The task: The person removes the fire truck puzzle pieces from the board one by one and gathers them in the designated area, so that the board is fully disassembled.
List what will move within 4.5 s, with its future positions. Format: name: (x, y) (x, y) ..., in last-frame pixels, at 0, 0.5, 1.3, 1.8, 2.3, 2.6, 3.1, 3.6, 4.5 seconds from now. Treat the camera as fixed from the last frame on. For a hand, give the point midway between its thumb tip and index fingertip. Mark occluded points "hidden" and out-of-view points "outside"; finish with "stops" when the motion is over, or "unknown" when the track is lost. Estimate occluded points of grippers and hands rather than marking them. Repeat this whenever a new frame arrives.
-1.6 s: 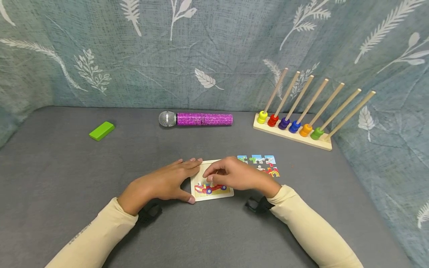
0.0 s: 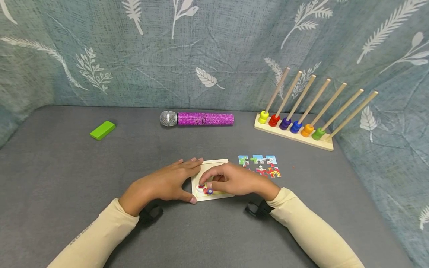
puzzle piece with fire truck bumper: (202, 190) (204, 188) (211, 190) (234, 184) (246, 186) (249, 186) (250, 187) stops
right hand: (197, 185) (197, 182) (201, 181) (221, 176) (233, 176) (237, 177) (239, 179) (241, 180) (227, 175)

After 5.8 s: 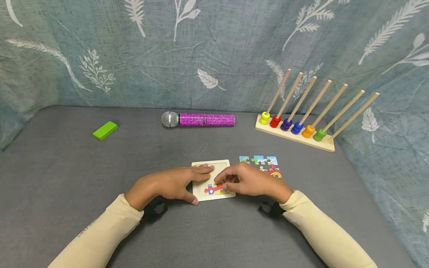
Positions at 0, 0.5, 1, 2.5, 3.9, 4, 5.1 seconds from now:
puzzle piece with fire truck front wheel: (212, 190) (213, 190) (213, 190) (214, 191) (238, 190) (240, 190) (264, 188)
right hand: (212, 183) (212, 185) (210, 184) (206, 184) (228, 183) (230, 183) (252, 181)

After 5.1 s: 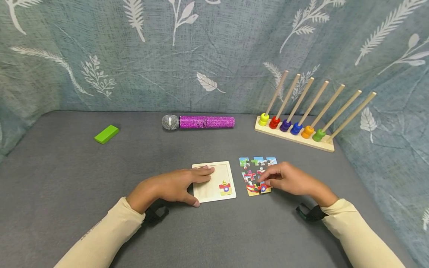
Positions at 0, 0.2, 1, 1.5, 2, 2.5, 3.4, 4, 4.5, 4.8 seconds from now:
right hand: (252, 181) (256, 181) (253, 181) (253, 177) (247, 172) (236, 173) (217, 178) stops

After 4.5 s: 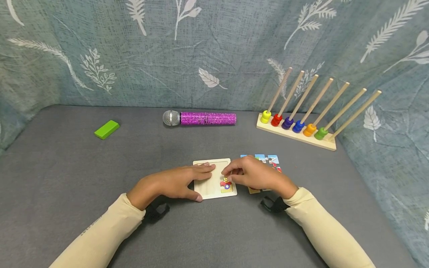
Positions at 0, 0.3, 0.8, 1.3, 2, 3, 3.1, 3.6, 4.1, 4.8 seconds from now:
puzzle piece with fire truck rear wheel: (227, 185) (226, 186) (225, 185) (228, 184) (243, 179) (262, 177) (264, 176) (277, 180) (282, 185) (282, 185)
right hand: (217, 176) (215, 176) (215, 185) (219, 181) (231, 174) (251, 169) (252, 169) (264, 173) (269, 178) (270, 175)

